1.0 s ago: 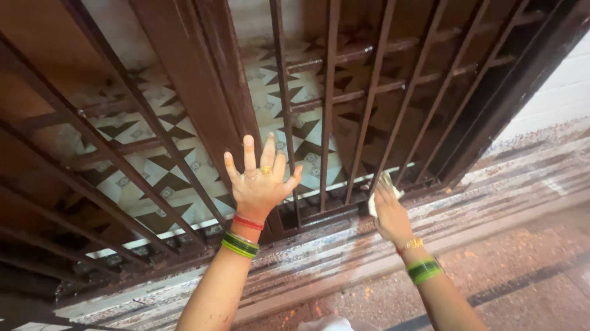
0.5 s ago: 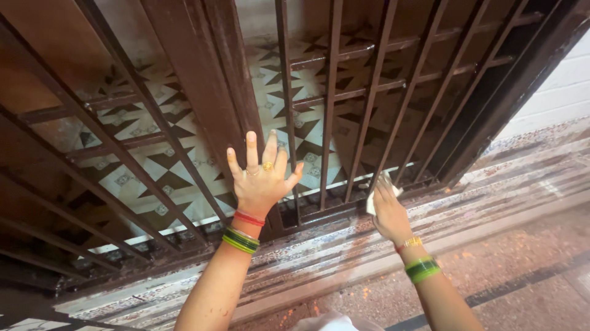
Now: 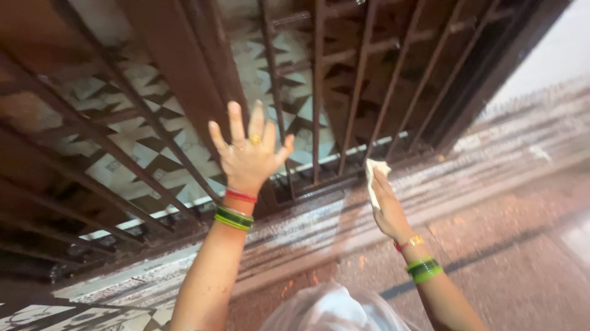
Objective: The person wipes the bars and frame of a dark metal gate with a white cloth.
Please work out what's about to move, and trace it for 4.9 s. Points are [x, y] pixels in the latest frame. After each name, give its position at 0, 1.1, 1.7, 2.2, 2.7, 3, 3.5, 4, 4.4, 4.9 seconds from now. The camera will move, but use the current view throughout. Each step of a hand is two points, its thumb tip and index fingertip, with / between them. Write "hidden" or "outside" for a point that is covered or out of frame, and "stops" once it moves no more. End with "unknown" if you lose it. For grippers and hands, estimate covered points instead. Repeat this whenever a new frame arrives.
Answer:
white cleaning cloth: [375, 178] [390, 158] [380, 159] [406, 214] [409, 153] [412, 154] [403, 203] outside [445, 134] [460, 119]
left hand: [288, 132]/[265, 127] [284, 133]/[260, 131] [271, 140]/[248, 139] [274, 142]/[249, 134] [271, 145]/[246, 137] [274, 145]/[249, 137] [274, 143]/[249, 135] [271, 143]/[246, 139] [271, 149]/[244, 141] [266, 145]/[244, 141]
right hand: [377, 202]/[368, 173] [389, 172]/[388, 146] [382, 173]/[377, 146] [416, 205]/[409, 205] [408, 172]/[408, 148] [410, 176]/[406, 146] [415, 197]/[406, 192] [513, 14]/outside [442, 148]/[434, 132] [489, 102]/[477, 108]

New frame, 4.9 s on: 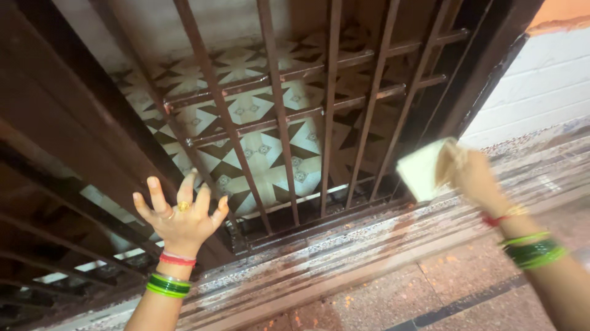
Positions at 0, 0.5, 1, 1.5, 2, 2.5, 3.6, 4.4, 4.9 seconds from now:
white cleaning cloth: [427, 169] [484, 64] [421, 181] [411, 220] [513, 78] [452, 130] [517, 102] [402, 194] [406, 226]
right hand: [452, 154]/[445, 159] [454, 91]/[479, 48] [406, 202]/[412, 171] [421, 211]/[404, 206] [518, 70]/[579, 37] [433, 152]/[435, 117] [488, 115]/[553, 75] [394, 210]/[393, 196] [421, 230]/[413, 215]

